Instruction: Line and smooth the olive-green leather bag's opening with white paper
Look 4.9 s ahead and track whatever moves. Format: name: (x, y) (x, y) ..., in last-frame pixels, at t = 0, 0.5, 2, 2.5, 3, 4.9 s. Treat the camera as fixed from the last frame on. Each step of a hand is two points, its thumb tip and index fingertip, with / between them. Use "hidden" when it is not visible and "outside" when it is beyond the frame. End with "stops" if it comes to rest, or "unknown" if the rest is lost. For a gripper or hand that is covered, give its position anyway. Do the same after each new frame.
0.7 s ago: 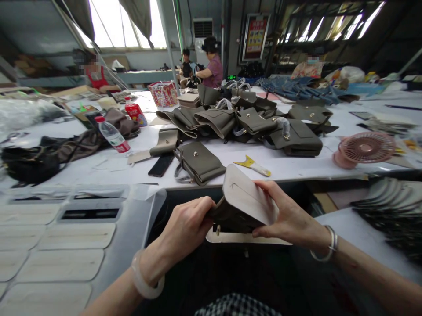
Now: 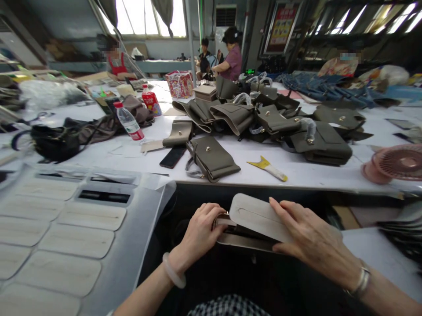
white paper panel with olive lining pocket: (260, 220) (261, 235) (255, 229) (258, 232) (260, 232) (261, 229)
olive-green leather bag with wrapped handle: (256, 247) (258, 240) hidden hidden (261, 239) (260, 238)
left hand: (224, 223)/(226, 215) (213, 222)/(223, 220) unknown
right hand: (277, 242)/(269, 201) (269, 261)/(249, 225) (248, 227)/(242, 228) (237, 233)/(223, 225) (230, 232)/(221, 231) (228, 230)/(212, 223)

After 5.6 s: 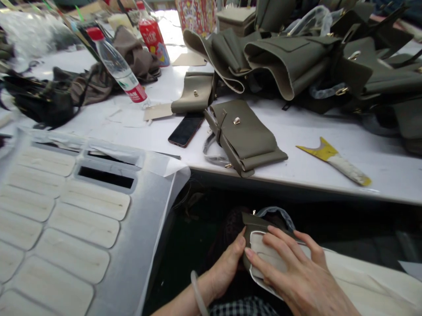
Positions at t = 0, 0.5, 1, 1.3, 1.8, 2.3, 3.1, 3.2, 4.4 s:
white paper panel with olive lining pocket: (330, 279) (341, 289) (353, 293) (357, 287) (358, 297) (333, 294) (339, 283) (342, 286) (341, 288)
olive-green leather bag with wrapped handle: (313, 270) (322, 281) (334, 290) (335, 288) (352, 312) (310, 268) (313, 273) (317, 270) (311, 261)
left hand: (243, 236)/(260, 233) (243, 240)/(247, 223) (249, 244)/(250, 229) (252, 243)/(255, 229) (301, 269)/(339, 268) outside/(413, 309) (371, 310)/(400, 292) outside/(412, 306) outside/(413, 311)
right hand: (272, 268)/(248, 252) (260, 269)/(246, 251) (276, 268)/(254, 258) (285, 268)/(265, 262) outside/(408, 279) (365, 263)/(331, 257) (345, 256)/(327, 254) (356, 256)/(328, 252) (340, 246)/(322, 249)

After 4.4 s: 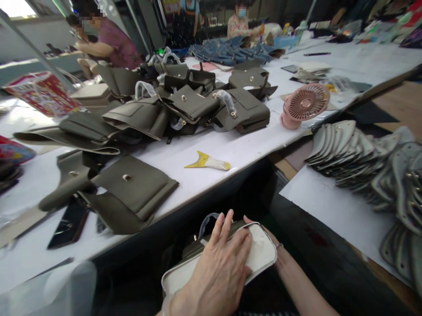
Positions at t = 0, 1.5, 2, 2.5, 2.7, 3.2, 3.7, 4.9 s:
white paper panel with olive lining pocket: (221, 265) (219, 267) (219, 264) (216, 263) (216, 274) (217, 276) (213, 273) (213, 270)
olive-green leather bag with wrapped handle: (216, 255) (216, 264) (216, 262) (217, 257) (217, 267) (214, 271) (210, 266) (206, 256)
left hand: (253, 268)/(256, 239) (251, 265)/(255, 258) (256, 265)/(257, 259) (252, 258)/(255, 254) (248, 247)/(248, 251) (255, 226)/(263, 227) (254, 226)/(260, 229) (245, 230)/(255, 225)

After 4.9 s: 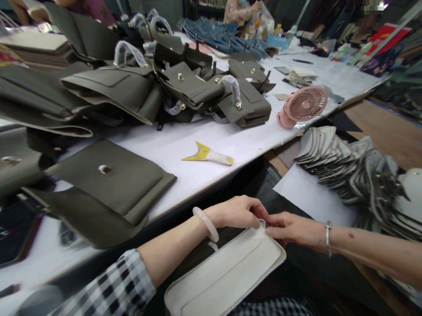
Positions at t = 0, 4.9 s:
white paper panel with olive lining pocket: (226, 273) (234, 265)
olive-green leather bag with wrapped handle: (216, 259) (229, 253)
left hand: (258, 228)/(267, 223) (242, 254)/(248, 221)

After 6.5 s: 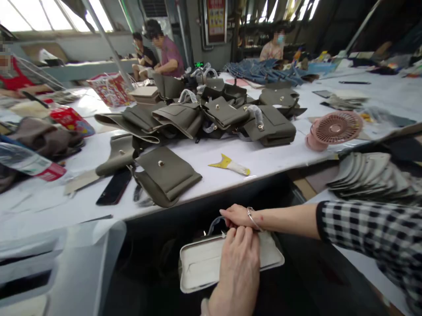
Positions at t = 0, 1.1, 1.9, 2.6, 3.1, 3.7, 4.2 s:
white paper panel with olive lining pocket: (231, 258) (242, 256) (238, 258) (220, 263) (236, 257) stops
olive-green leather bag with wrapped handle: (228, 250) (241, 259) (236, 259) (218, 263) (233, 256) (228, 250) (230, 249)
left hand: (253, 246)/(258, 234) (206, 228)/(209, 231) (206, 229)/(209, 234) unknown
right hand: (218, 209)/(227, 222) (211, 222)/(227, 236) (203, 237)/(200, 240) (187, 245)/(186, 249) (182, 248)/(180, 251) (228, 237)/(220, 230) (226, 237)/(219, 234)

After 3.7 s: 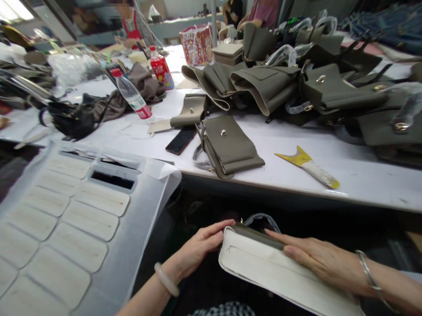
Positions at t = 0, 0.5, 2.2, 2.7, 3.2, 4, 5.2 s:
white paper panel with olive lining pocket: (287, 275) (285, 275) (279, 263) (275, 263) (267, 257) (285, 269) (279, 263)
olive-green leather bag with wrapped handle: (280, 262) (281, 261) (277, 264) (276, 259) (266, 262) (281, 275) (276, 266)
left hand: (224, 231)/(233, 221) (227, 237)/(230, 224) (317, 308)/(313, 301) (318, 299)/(314, 299) (318, 299)/(320, 291) (277, 289)/(278, 294) (245, 272)/(246, 275)

